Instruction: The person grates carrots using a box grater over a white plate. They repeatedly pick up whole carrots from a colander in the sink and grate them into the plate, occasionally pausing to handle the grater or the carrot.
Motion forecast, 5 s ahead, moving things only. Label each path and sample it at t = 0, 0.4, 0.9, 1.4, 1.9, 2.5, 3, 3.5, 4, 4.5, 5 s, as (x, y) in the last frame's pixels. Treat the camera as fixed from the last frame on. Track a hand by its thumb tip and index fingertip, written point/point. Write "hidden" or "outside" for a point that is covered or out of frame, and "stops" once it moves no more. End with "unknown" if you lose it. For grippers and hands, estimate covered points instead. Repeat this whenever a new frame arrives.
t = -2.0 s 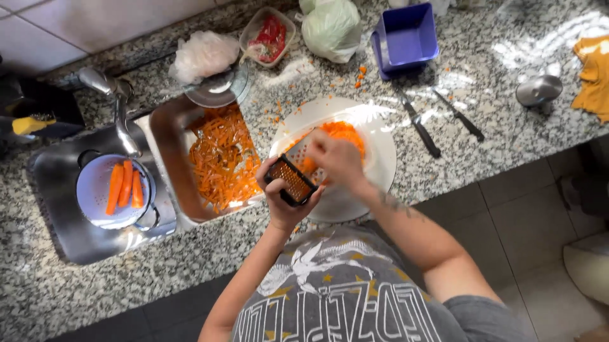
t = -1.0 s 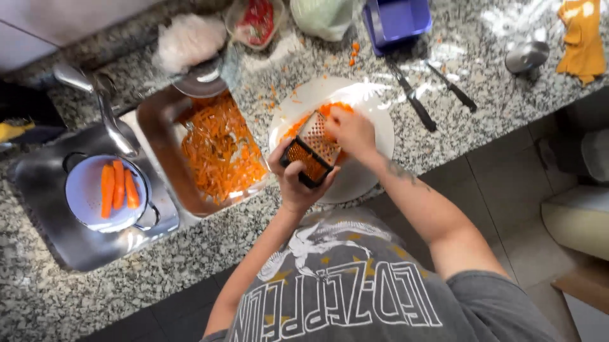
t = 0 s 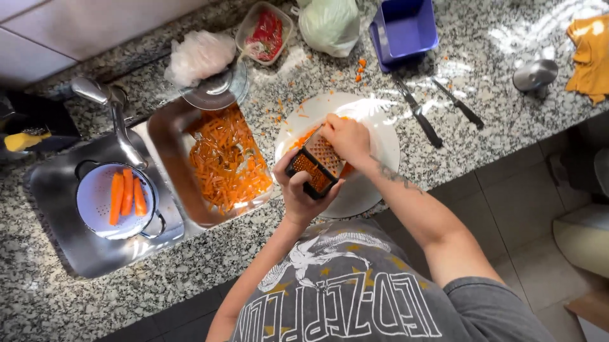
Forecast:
small carrot stub: (314, 147) (308, 149) hidden hidden hidden hidden (335, 126) (341, 149) (345, 164) (343, 154) (321, 159)
right hand: (319, 127)/(329, 132) (311, 133)/(322, 137) (319, 125)/(330, 130) (333, 133)/(336, 130) (325, 138)/(330, 137) (314, 140)/(317, 137) (331, 137)/(339, 131) (340, 153)/(345, 140) (346, 172)/(342, 152) (340, 154)/(338, 147) (323, 148)/(325, 146)

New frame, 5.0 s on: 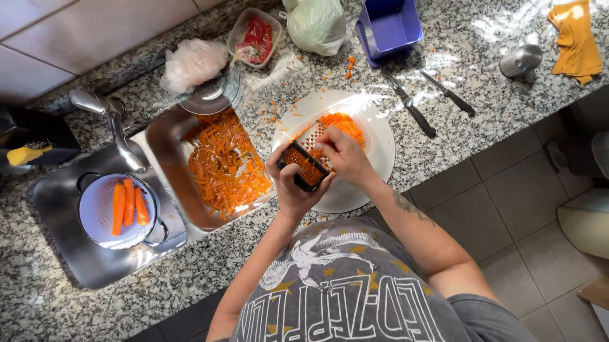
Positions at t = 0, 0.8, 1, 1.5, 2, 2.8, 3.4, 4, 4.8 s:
small carrot stub: (317, 153) (310, 155) (320, 142) (324, 136) (323, 144) (335, 147) (339, 152) (328, 144) (323, 151)
right hand: (318, 143)/(320, 140) (315, 143)/(319, 140) (317, 140)/(321, 138) (318, 137)/(325, 138) (321, 139)/(326, 142) (331, 146)/(330, 141) (339, 147)/(337, 143) (326, 138)/(330, 144) (324, 140)/(330, 146)

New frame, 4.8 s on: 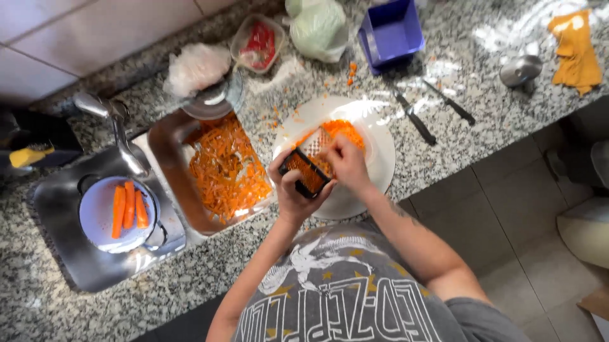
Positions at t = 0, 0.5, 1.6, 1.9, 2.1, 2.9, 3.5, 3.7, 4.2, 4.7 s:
box grater with black handle: (308, 163) (307, 163) (312, 161) (308, 164) (308, 161) (310, 164) (322, 155) stops
small carrot stub: (324, 157) (324, 154) (330, 145) (326, 153) (324, 149) (328, 144) (345, 143) (351, 130) (337, 129) hidden
left hand: (333, 181)/(300, 178) (333, 182)/(300, 176) (333, 181)/(300, 176) (334, 180)/(301, 175) (334, 179)/(301, 175) (334, 181)/(301, 178) (346, 175)/(316, 163) (339, 175)/(313, 160) (338, 175)/(312, 159) (337, 176)/(310, 164)
right hand: (325, 145)/(331, 152) (325, 145)/(328, 151) (328, 144)/(333, 148) (326, 143)/(331, 148) (324, 143)/(331, 148) (327, 143)/(332, 149) (341, 146)/(343, 139) (348, 134)/(348, 128) (342, 130)/(337, 126) (349, 94)/(343, 86)

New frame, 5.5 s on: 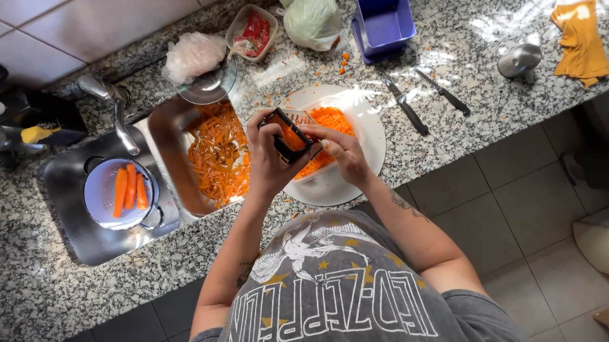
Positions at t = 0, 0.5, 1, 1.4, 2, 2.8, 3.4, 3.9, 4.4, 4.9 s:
box grater with black handle: (291, 134) (274, 134) (254, 131) (290, 135) (293, 138) (297, 141) (287, 155) (294, 144) (278, 149) (275, 148)
large peeled carrot: (120, 192) (120, 192) (120, 192) (120, 192) (120, 192) (85, 185) (317, 109) (332, 124) (308, 123) (302, 132)
left hand: (312, 147)/(281, 133) (294, 154)/(255, 144) (275, 149)/(235, 142) (311, 155)/(288, 127) (150, 191)/(158, 190) (86, 183)/(95, 174) (301, 118)/(299, 100) (316, 164)/(282, 149) (303, 164)/(266, 156) (302, 167)/(265, 157)
right hand: (325, 139)/(305, 128) (321, 146)/(316, 124) (322, 145)/(314, 138) (340, 126)/(327, 121) (316, 123)/(311, 123) (320, 122)/(318, 114) (332, 119)/(320, 85) (339, 111)/(353, 118) (315, 111)/(326, 120) (306, 117)/(317, 124)

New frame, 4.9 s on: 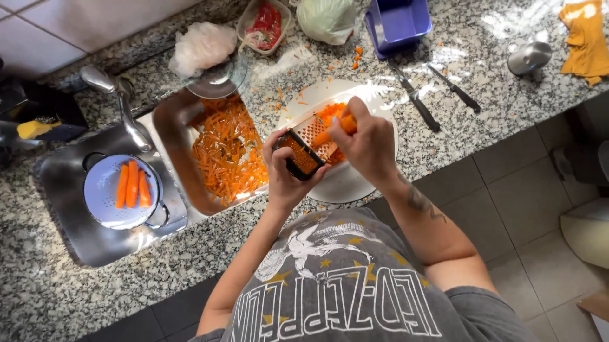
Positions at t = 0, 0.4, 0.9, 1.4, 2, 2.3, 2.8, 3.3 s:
large peeled carrot: (334, 132) (334, 129) (348, 124) (339, 120) (335, 122) (337, 115) (342, 119) (347, 113)
right hand: (337, 116)/(348, 124) (337, 117)/(348, 124) (347, 129)/(347, 111) (332, 117)/(337, 116) (323, 114)/(325, 112) (330, 105)/(337, 101) (335, 107)/(353, 102) (337, 108)/(349, 108)

